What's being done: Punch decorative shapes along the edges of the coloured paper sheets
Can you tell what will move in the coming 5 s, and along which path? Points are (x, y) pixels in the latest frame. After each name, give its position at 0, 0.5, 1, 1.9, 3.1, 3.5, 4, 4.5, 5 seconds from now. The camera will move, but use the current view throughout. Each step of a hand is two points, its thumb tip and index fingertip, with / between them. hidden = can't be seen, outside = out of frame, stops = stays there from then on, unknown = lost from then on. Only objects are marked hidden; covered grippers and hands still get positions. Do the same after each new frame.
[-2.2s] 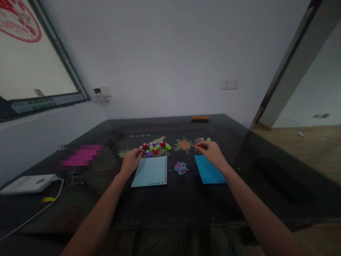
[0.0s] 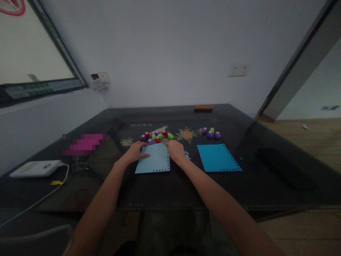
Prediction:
light blue paper sheet: (154, 158) (154, 158) (154, 159) (162, 145) (164, 143) (164, 143) (164, 142) (164, 142) (141, 124)
left hand: (149, 155)/(148, 146) (150, 155)/(148, 147) (149, 155)/(148, 146) (156, 149)/(157, 149) (160, 158)/(158, 156) (160, 159)/(158, 158) (160, 158)/(159, 155) (160, 159)/(159, 157) (148, 141)/(147, 143)
right hand: (167, 145)/(165, 146) (166, 145)/(163, 145) (165, 146)/(165, 147) (176, 133)/(177, 135) (178, 130)/(179, 132) (178, 130)/(179, 132) (177, 131)/(177, 135) (175, 132)/(178, 138) (180, 127)/(176, 134)

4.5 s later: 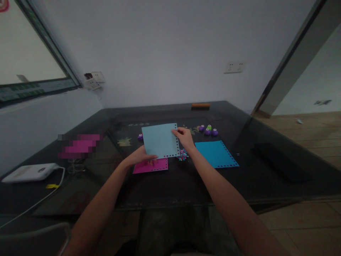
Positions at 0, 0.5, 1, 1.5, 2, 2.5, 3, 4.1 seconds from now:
light blue paper sheet: (161, 141) (138, 123) (125, 123) (124, 123) (125, 123) (127, 123) (130, 123) (165, 122)
red craft punch: (155, 140) (155, 140) (155, 140) (155, 140) (155, 140) (154, 141) (156, 139) (186, 140)
left hand: (157, 158)/(157, 156) (145, 140)/(144, 142) (138, 135)/(138, 135) (137, 135)/(138, 135) (138, 135)/(139, 135) (139, 135)/(141, 136) (141, 136)/(142, 139) (174, 138)/(172, 138)
right hand: (172, 130)/(176, 136) (177, 125)/(173, 132) (170, 129)/(168, 136) (164, 133)/(164, 135) (161, 137)/(161, 138) (152, 139)/(158, 138) (156, 139)/(159, 137) (182, 145)/(181, 138)

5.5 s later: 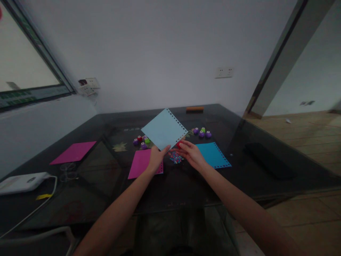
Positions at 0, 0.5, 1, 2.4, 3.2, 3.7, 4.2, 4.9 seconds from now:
left hand: (170, 146)/(169, 152) (170, 146)/(169, 150) (171, 146)/(169, 150) (173, 148)/(171, 143) stops

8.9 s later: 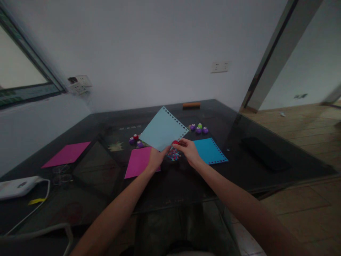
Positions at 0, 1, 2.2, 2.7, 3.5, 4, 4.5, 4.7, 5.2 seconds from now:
light blue paper sheet: (163, 129) (163, 128) (159, 200) (160, 203) (162, 207) (165, 208) stops
red craft punch: (175, 143) (174, 143) (174, 156) (177, 173) (179, 177) (181, 180) (182, 183) stops
left hand: (170, 146)/(169, 140) (169, 145)/(167, 140) (161, 162)/(170, 155) (161, 173)/(171, 170) (164, 175)/(173, 174) (165, 178)/(173, 177) stops
right hand: (173, 145)/(175, 144) (173, 146)/(174, 143) (179, 164)/(175, 154) (184, 180)/(178, 175) (188, 184)/(179, 177) (189, 184)/(180, 181) (189, 188)/(181, 186) (190, 187)/(182, 186) (190, 185)/(188, 188)

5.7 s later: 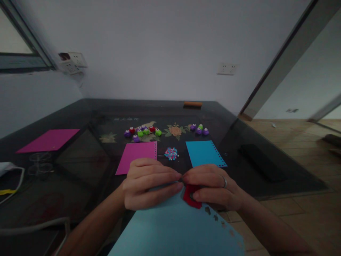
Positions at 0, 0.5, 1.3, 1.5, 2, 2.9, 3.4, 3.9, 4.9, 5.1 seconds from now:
light blue paper sheet: (174, 229) (174, 229) (175, 227) (174, 227) (175, 227) (166, 213) (155, 136) (162, 125) stops
red craft punch: (192, 196) (193, 196) (192, 190) (192, 191) (192, 191) (197, 160) (203, 121) (192, 131) (195, 131) (195, 131)
left hand: (174, 192)/(180, 189) (173, 191)/(180, 188) (173, 187)/(179, 187) (174, 188)/(181, 185) (174, 187)/(181, 185) (164, 179)/(177, 174) (170, 146)/(168, 145) (170, 147)/(168, 145) (169, 143)/(166, 145) (169, 143)/(167, 146)
right hand: (200, 200)/(194, 199) (202, 201)/(196, 200) (204, 196)/(194, 194) (205, 196)/(194, 195) (206, 198)/(195, 197) (190, 172)/(200, 159) (196, 121)/(199, 117) (190, 132)/(191, 128) (202, 124)/(201, 120) (198, 127)/(195, 127)

